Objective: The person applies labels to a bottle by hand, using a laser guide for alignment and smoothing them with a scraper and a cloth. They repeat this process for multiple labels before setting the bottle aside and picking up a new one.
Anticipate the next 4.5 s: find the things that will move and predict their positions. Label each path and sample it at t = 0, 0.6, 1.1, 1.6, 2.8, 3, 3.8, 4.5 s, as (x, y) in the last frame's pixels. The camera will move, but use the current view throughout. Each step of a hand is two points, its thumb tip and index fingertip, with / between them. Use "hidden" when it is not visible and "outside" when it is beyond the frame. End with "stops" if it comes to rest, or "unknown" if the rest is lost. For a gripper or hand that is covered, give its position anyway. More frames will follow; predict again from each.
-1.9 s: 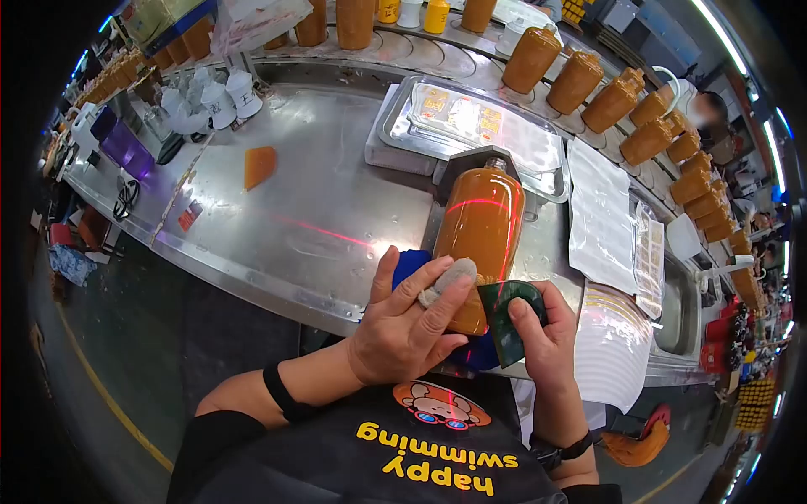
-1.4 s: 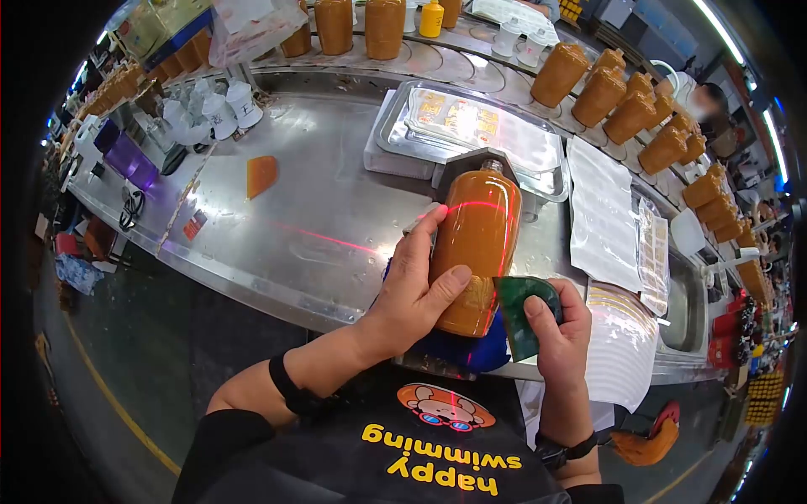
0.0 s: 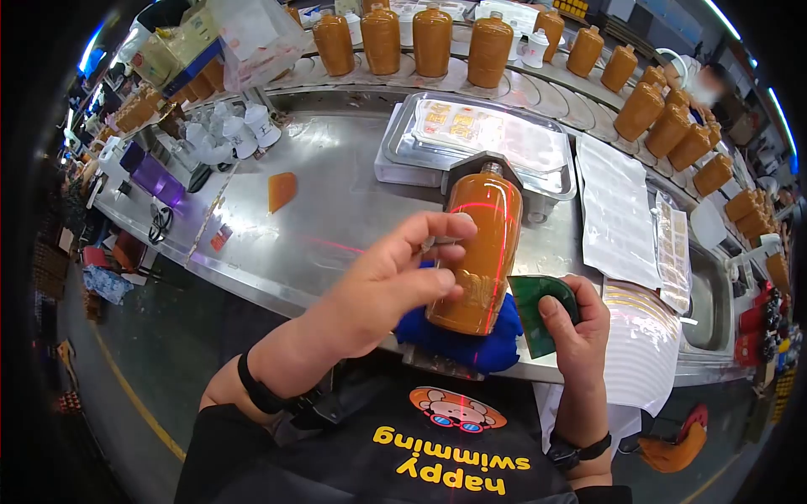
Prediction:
green plastic scraper: (540, 310) (540, 306) (538, 306) (540, 307) (519, 313) (535, 317) (525, 308) (516, 300)
left hand: (446, 283)/(469, 230) (447, 292)/(444, 216) (451, 293)/(445, 213) (455, 301)/(447, 237) (452, 295)/(438, 286) (452, 292)/(444, 289) (459, 290)/(445, 288) (456, 283)/(445, 282)
right hand: (543, 299)/(546, 291) (543, 296)/(546, 289) (541, 295)/(544, 288) (544, 297)/(545, 289) (524, 301)/(525, 269) (542, 304)/(544, 278) (511, 328)/(494, 292) (507, 328)/(481, 295)

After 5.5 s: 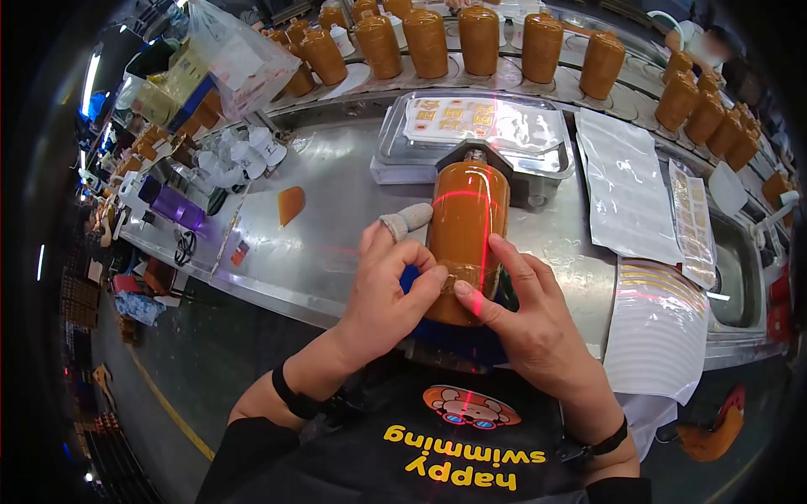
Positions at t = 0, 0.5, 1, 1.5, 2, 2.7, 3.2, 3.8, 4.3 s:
green plastic scraper: (506, 290) (531, 274) (507, 282) (511, 277) (512, 272) hidden hidden hidden hidden
left hand: (439, 274)/(428, 272) (461, 281)/(447, 277) (438, 275)/(429, 272) (450, 267)/(426, 263) (448, 274)/(428, 247) (447, 276)/(431, 230) (440, 260)/(429, 221) (445, 264)/(432, 213) (483, 349)/(501, 310)
right hand: (500, 317)/(463, 290) (526, 307)/(495, 270) (500, 312)/(466, 279) (505, 310)/(473, 267) (511, 308)/(484, 254) (508, 308)/(486, 251) (507, 308)/(486, 251) (506, 308)/(487, 252) (506, 307)/(493, 250)

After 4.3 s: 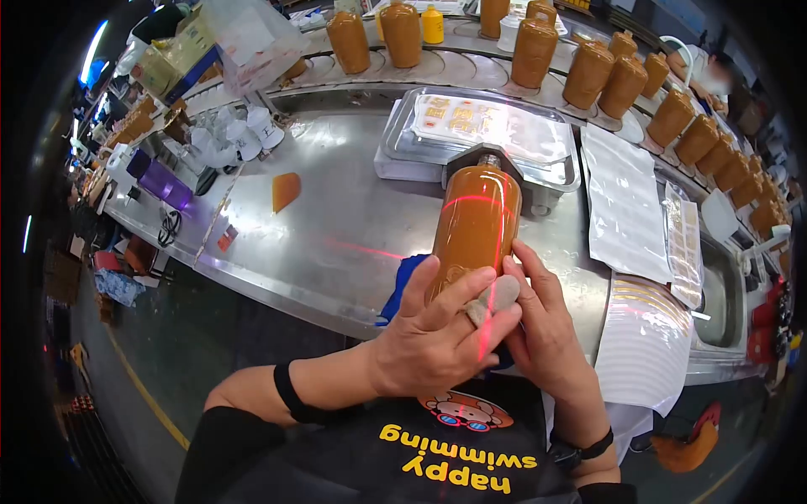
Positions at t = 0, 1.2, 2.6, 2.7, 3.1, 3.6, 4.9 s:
brown ceramic bottle: (477, 239) (466, 238) (459, 237) (463, 232) (470, 242) stops
green plastic scraper: hidden (515, 278) (520, 212) (480, 280) (519, 332) (512, 309) (520, 301)
left hand: (487, 355)/(510, 318) (450, 337)/(461, 293) (437, 331)/(446, 312) (455, 317)/(451, 261) (445, 333)/(421, 256) (463, 334)/(442, 253) (435, 326)/(413, 252)
right hand: (510, 315)/(507, 258) (515, 262)/(520, 256) (512, 220)/(516, 197) (494, 294)/(483, 267) (498, 337)/(506, 318) (522, 289)/(522, 288) (524, 291)/(523, 294)

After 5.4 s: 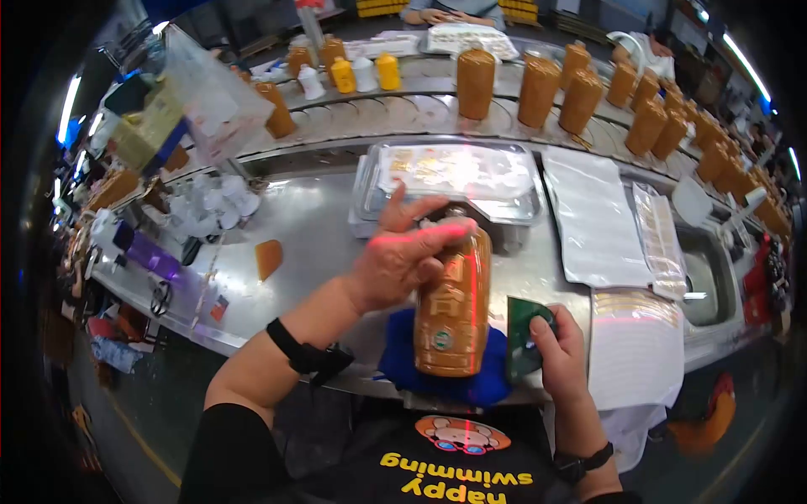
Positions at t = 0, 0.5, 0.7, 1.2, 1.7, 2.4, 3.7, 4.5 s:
thin gold strip label: hidden hidden hidden (616, 302) (612, 305) (559, 352) (465, 366) (470, 367)
gold patterned label: hidden hidden hidden hidden hidden (459, 341) (442, 328) (446, 330)
left hand: (448, 270)/(466, 230) (409, 354)/(400, 291) (413, 360)/(400, 298) (428, 369)/(391, 308) (445, 372)/(413, 312) (450, 381)/(430, 326) (425, 360)/(403, 328) (439, 360)/(408, 323)
right hand: (530, 322)/(527, 319) (658, 359)/(656, 341) (652, 335)/(647, 314) (628, 319)/(629, 307) (623, 315)/(626, 309) (577, 364)/(581, 360) (490, 368)/(501, 367) (503, 366)/(512, 368)

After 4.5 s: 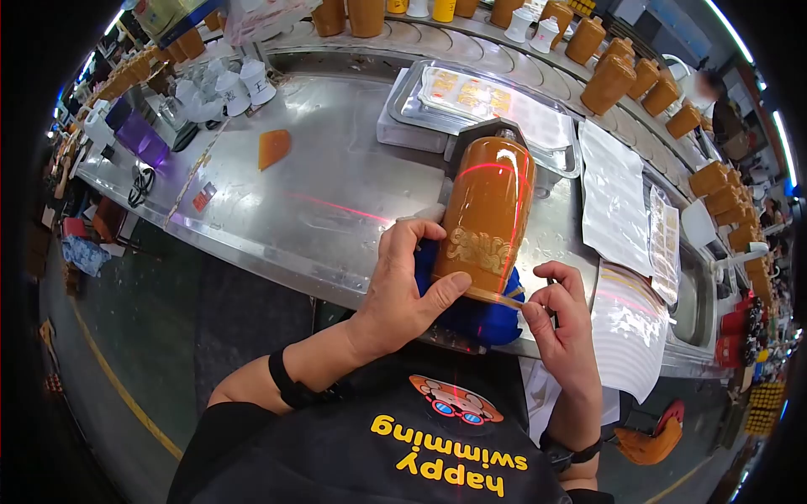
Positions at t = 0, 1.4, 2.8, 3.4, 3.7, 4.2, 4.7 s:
thin gold strip label: (493, 297) (470, 292) (475, 294) (497, 298) (499, 302) stops
left hand: (466, 281)/(435, 233) (453, 279)/(432, 227) (447, 306)/(446, 278) (435, 314)/(448, 326) (436, 314)/(447, 327) (456, 311)/(476, 324) (456, 312)/(472, 325)
right hand: (526, 305)/(532, 311) (484, 300)/(507, 302) (496, 298)/(509, 303) (516, 288)/(506, 303) (518, 310)/(523, 311) (517, 304)/(519, 308) (515, 312)/(522, 311)

